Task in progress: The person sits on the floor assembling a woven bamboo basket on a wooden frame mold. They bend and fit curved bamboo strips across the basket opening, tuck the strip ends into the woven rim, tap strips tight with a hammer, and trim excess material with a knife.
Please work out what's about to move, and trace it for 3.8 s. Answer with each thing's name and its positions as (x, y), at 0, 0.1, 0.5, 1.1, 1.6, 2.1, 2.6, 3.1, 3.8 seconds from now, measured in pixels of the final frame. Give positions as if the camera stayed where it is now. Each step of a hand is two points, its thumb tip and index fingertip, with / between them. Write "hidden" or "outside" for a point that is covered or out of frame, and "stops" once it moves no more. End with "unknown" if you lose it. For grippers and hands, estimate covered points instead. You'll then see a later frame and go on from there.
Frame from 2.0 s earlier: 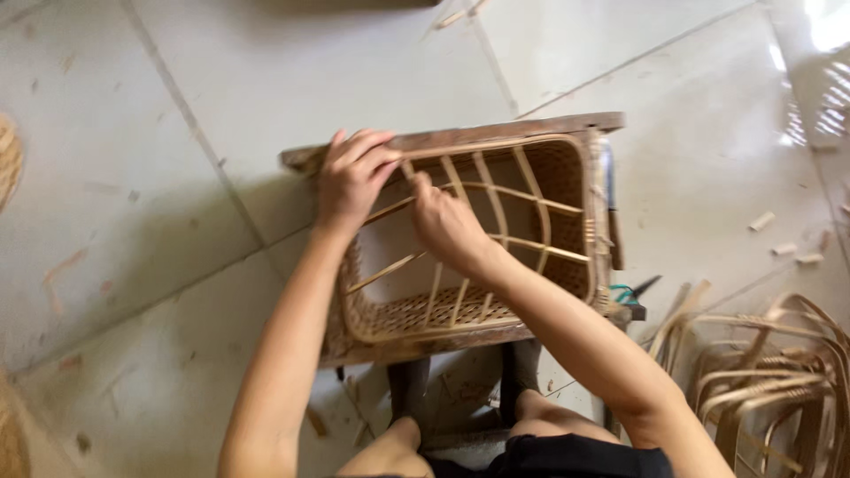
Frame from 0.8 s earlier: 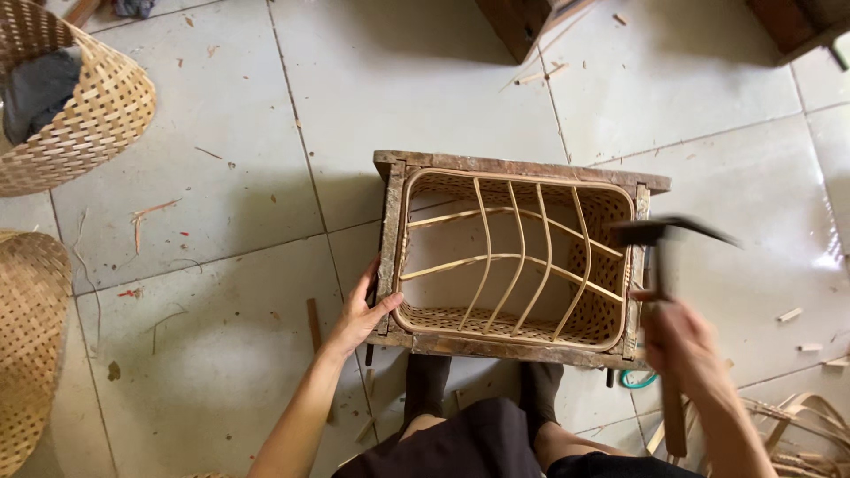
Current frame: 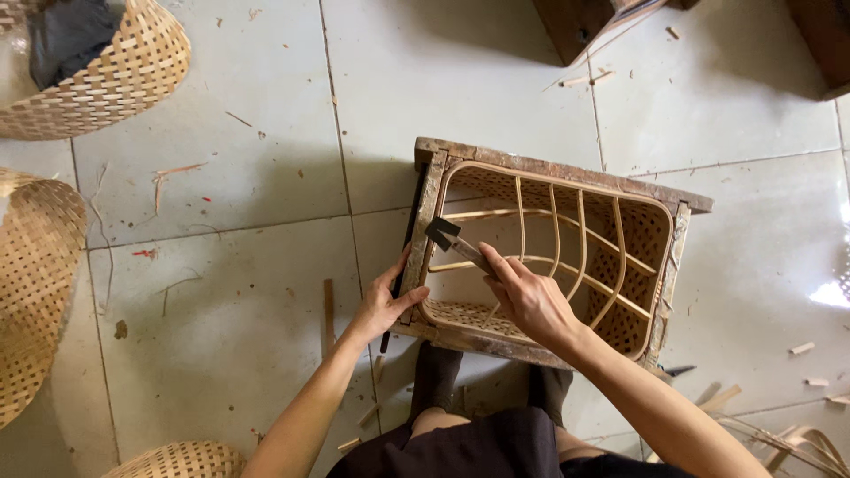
wooden mold with basket and pale bamboo braces: (545, 259) (545, 258) (543, 264) (533, 272) (516, 275) (505, 271) (506, 273) (518, 274) (527, 267)
hammer with wooden handle: (481, 260) (478, 259) (520, 189) (658, 239) (708, 308) (685, 395) (619, 430) (547, 393) (666, 337)
left hand: (428, 292)/(408, 242) (426, 292)/(409, 244) (424, 294)/(408, 248) (417, 300)/(401, 255) (404, 305)/(393, 265) (396, 313)/(387, 278) (398, 317)/(390, 281) (404, 317)/(391, 278) (543, 362)/(574, 354)
right hand: (489, 282)/(486, 242) (489, 275)/(485, 237) (531, 216)/(533, 179) (647, 264)/(665, 228) (698, 326)/(723, 297) (668, 418)/(695, 397) (615, 450)/(626, 414) (552, 419)/(548, 375) (652, 368)/(673, 343)

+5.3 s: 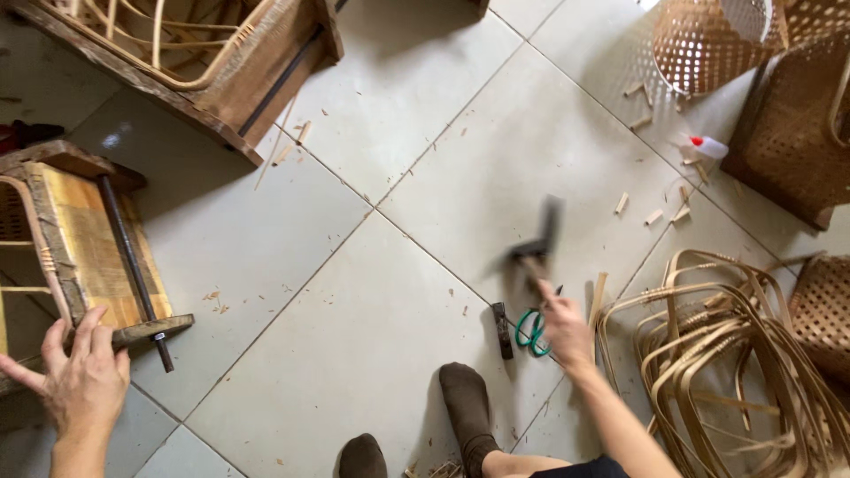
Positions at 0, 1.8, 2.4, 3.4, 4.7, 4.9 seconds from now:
wooden mold with basket and pale bamboo braces: (53, 266) hidden outside stops
hammer with wooden handle: (539, 272) outside (537, 158) (626, 334) hidden hidden
weathered wooden mold with woven basket: (418, 7) outside (489, 23) (499, 204) (441, 312) (443, 320)
bunch of curved bamboo strips: hidden hidden outside outside (439, 275) (438, 256)
right hand: (551, 313)/(544, 282) outside (534, 223)/(541, 219) (622, 386)/(613, 374) (375, 373)/(391, 367) (359, 329)/(375, 321)

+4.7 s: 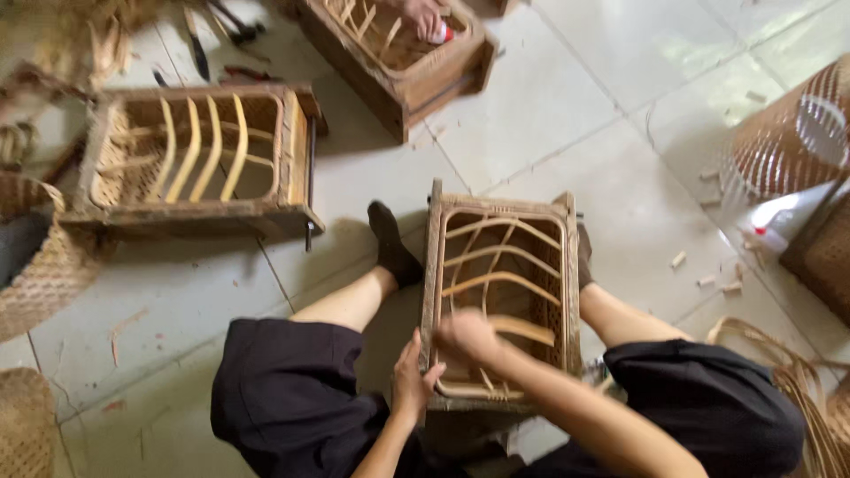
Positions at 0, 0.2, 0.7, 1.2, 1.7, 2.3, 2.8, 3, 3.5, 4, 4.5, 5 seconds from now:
weathered wooden mold with woven basket: (502, 303) (503, 308) (503, 306) (503, 304) (501, 307) (502, 300) (499, 303) (498, 304) (494, 288) (494, 288) (494, 288) (492, 244)
bunch of curved bamboo strips: (502, 285) (504, 272) (510, 251) (525, 220) (535, 304) (501, 291) (513, 307) (502, 300) (481, 299) (357, 276) (370, 278) (395, 133)
left hand: (441, 367)/(416, 329) (441, 367)/(415, 329) (442, 294)/(419, 271) (442, 295)/(420, 272) (442, 295)/(419, 273) (447, 284)/(422, 270) (444, 282)/(423, 271) (442, 284)/(422, 273) (484, 294)/(474, 269) (363, 250)/(363, 238) (357, 245)/(357, 235) (458, 272)/(429, 249)
right hand: (438, 329)/(451, 329) (439, 288)/(450, 289) (447, 273)/(458, 263) (452, 247)/(448, 218) (505, 237)/(506, 251) (489, 215)/(487, 225) (479, 222)/(485, 228) (473, 221)/(479, 229) (435, 224)/(437, 227) (403, 287)/(385, 254) (399, 273)/(380, 232) (408, 150)/(408, 136)

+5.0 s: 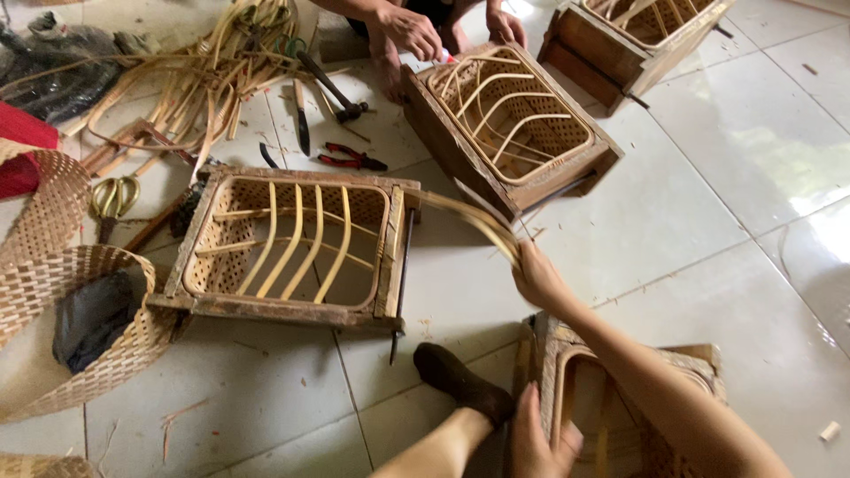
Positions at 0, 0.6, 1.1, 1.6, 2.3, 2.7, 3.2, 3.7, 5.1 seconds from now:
weathered wooden mold with woven basket: (624, 412) (628, 448) outside outside outside outside outside outside outside
bunch of curved bamboo strips: (478, 223) (335, 156) (335, 156) (335, 156) hidden hidden hidden hidden hidden
pair of long bamboo strips: hidden hidden (580, 473) (574, 468) outside stops
left hand: (560, 421)/(524, 381) (559, 437)/(531, 395) (546, 434)/(518, 391) (533, 430)/(508, 387) (528, 434)/(503, 391) (522, 438)/(495, 396) (521, 439)/(493, 397) (520, 439)/(492, 398) outside
right hand: (512, 264)/(513, 249) (541, 290)/(545, 270) (589, 404)/(593, 413) (552, 425)/(556, 422) (710, 441)/(721, 430) outside outside outside/(526, 475) outside

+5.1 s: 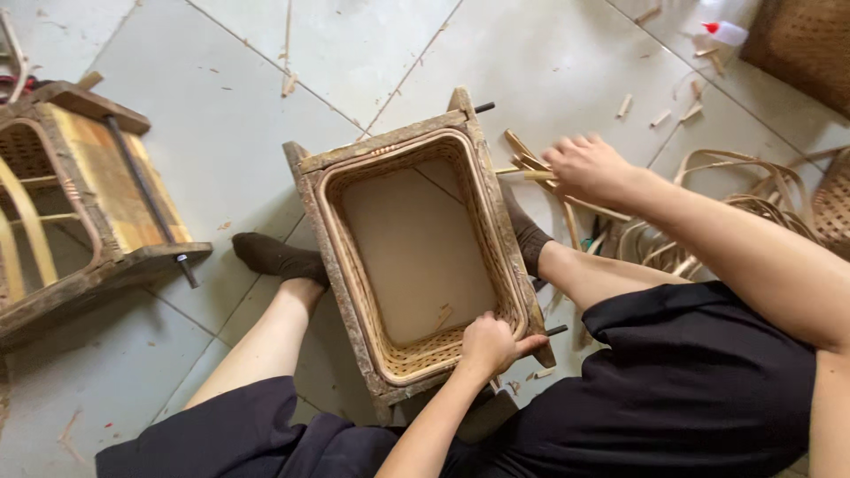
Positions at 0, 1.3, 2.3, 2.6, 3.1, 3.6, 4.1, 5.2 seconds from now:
weathered wooden mold with woven basket: (418, 259) (417, 271) (417, 271) (417, 271) (417, 271) (382, 260) (378, 269) (367, 275)
bunch of short bamboo strips: (558, 179) (596, 145) stops
thin rectangular bamboo hoop: (414, 252) (418, 246) (633, 110) stops
black metal socket wrench: hidden hidden (544, 285) (535, 292) (559, 270) (423, 156) (457, 152) (462, 139)
left hand: (546, 343)/(500, 337) (407, 263)/(381, 255) (389, 382)/(400, 344) (344, 378)/(365, 343) (221, 277)/(212, 230) (249, 225)/(256, 241) (267, 226)/(276, 230) (286, 211)/(289, 227)
right hand: (547, 183)/(544, 172) (502, 327)/(510, 319) (595, 213)/(603, 203) (535, 275)/(546, 271) (539, 272)/(546, 251) (417, 171)/(414, 159) (428, 156)/(429, 155) (421, 149)/(433, 147)

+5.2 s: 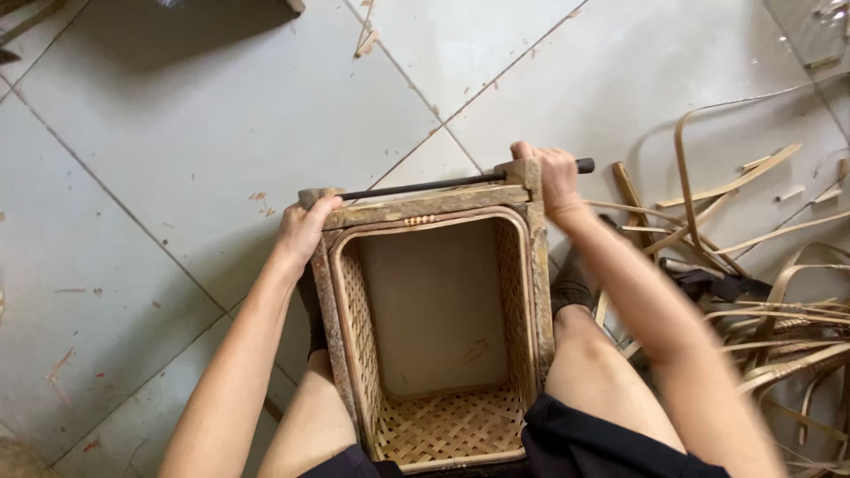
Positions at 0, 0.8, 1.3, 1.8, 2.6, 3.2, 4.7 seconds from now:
weathered wooden mold with woven basket: (432, 332) (431, 330) (444, 325) (457, 320) (456, 318) (451, 316) (440, 320)
black metal socket wrench: (560, 167) (553, 174) (567, 176) (558, 183) (556, 185) (556, 180) (541, 182)
left hand: (336, 202)/(334, 217) (321, 201)/(326, 209) (310, 196)/(279, 177) (294, 197)/(269, 181) (291, 197)/(269, 183) (293, 197)/(273, 185) (320, 191)/(312, 178)
right hand: (502, 158)/(515, 159) (502, 168)/(505, 146) (527, 164)/(531, 133) (519, 167)/(508, 157) (512, 165)/(502, 155) (511, 163)/(505, 143) (454, 179)/(426, 165)

